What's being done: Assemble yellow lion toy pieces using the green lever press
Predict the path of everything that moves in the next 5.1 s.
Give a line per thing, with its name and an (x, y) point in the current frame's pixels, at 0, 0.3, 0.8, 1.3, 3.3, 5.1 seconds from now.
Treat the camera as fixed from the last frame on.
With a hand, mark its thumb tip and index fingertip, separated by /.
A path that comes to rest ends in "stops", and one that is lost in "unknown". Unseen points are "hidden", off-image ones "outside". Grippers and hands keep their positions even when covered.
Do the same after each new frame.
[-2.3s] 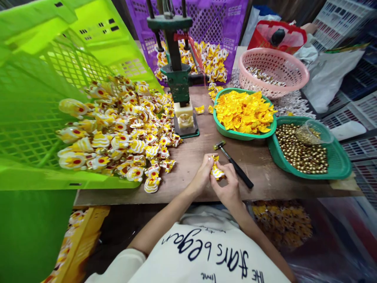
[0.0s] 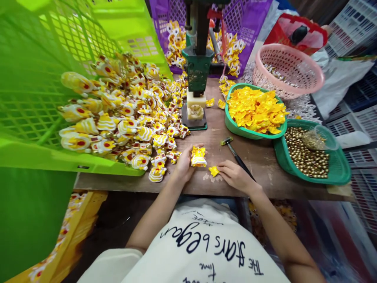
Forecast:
yellow and white lion head: (199, 159) (202, 160) (218, 173) (223, 171) (194, 116) (192, 116)
plain yellow plastic piece: (214, 171) (223, 161) (220, 163) (224, 168) hidden hidden
press lever with red knob: (213, 38) (213, 38) (213, 38) (213, 38) hidden (224, 105)
left hand: (193, 146)/(204, 143) (198, 148)/(208, 146) (219, 154)/(223, 153) (234, 175)/(230, 157) (186, 118)/(189, 113) unknown
right hand: (220, 172)/(215, 172) (229, 166)/(226, 164) (225, 168)/(224, 166) (228, 174)/(227, 171) (191, 118)/(196, 110) (195, 137)/(205, 138)

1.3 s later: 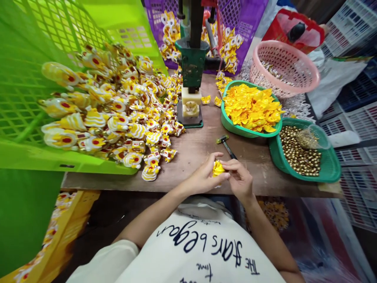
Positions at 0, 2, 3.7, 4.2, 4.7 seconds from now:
yellow and white lion head: (217, 170) (190, 112) stops
press lever with red knob: (209, 31) hidden (220, 102) (221, 84) (221, 64)
left hand: (229, 173)/(225, 155) (181, 114)/(184, 110) unknown
right hand: (223, 173)/(222, 169) (186, 115)/(191, 107) (190, 134)/(200, 136) unknown

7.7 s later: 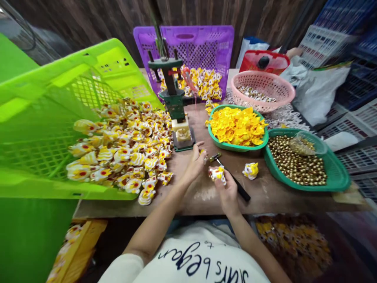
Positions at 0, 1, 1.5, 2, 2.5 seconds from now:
yellow and white lion head: (217, 174) (203, 175) (201, 177) (201, 180) (202, 181)
small yellow lion jaw piece: (204, 156) (199, 166) (192, 169) (196, 170) (199, 171)
left hand: (205, 151)/(205, 142) (197, 164)/(200, 155) (187, 154)/(198, 161) (190, 155)/(201, 167) (192, 153)/(201, 166)
right hand: (215, 176)/(215, 166) (198, 179)/(203, 166) (195, 182)/(197, 169) (196, 184)/(197, 171) (195, 184)/(196, 175)

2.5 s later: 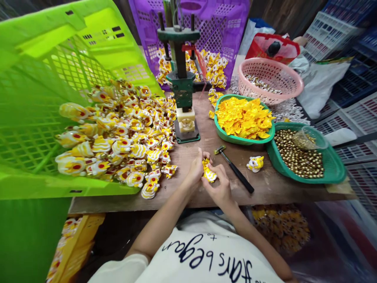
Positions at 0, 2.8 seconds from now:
yellow and white lion head: (210, 175) (219, 178)
right hand: (203, 178)/(204, 169) (223, 173)/(225, 168)

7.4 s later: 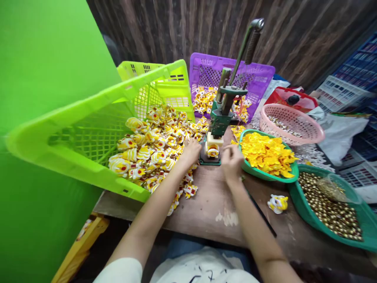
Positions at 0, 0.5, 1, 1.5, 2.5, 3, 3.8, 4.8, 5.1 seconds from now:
yellow and white lion head: (213, 153) (218, 160) (258, 183) (261, 186) stops
yellow and white lion head: hidden hidden (221, 165) (229, 176) (258, 205) (245, 198) (234, 205) (233, 205) (231, 207)
small yellow lion jaw piece: hidden hidden hidden hidden (230, 149) (232, 186) hidden (229, 190) (230, 192)
left hand: (196, 151)/(198, 151) (195, 150)/(193, 151) (217, 164)/(215, 166) (228, 176)/(228, 171) (236, 162)/(238, 162) (234, 190)/(226, 192) unknown

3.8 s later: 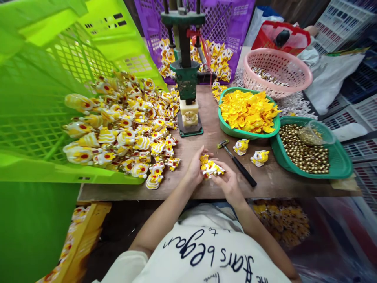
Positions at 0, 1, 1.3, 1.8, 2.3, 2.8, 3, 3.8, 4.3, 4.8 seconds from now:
yellow and white lion head: (213, 169) (212, 169) (210, 171) (208, 171) (210, 163) (208, 163) (204, 163) (218, 173) (221, 174) (222, 173)
right hand: (211, 174)/(211, 162) (214, 176)/(211, 158) (214, 177)/(210, 161) (209, 179)/(204, 162) (269, 123)/(267, 120) (223, 167)/(225, 160) (221, 174)/(220, 165) (220, 167)/(219, 159) (222, 170)/(225, 158) (223, 169)/(225, 158)

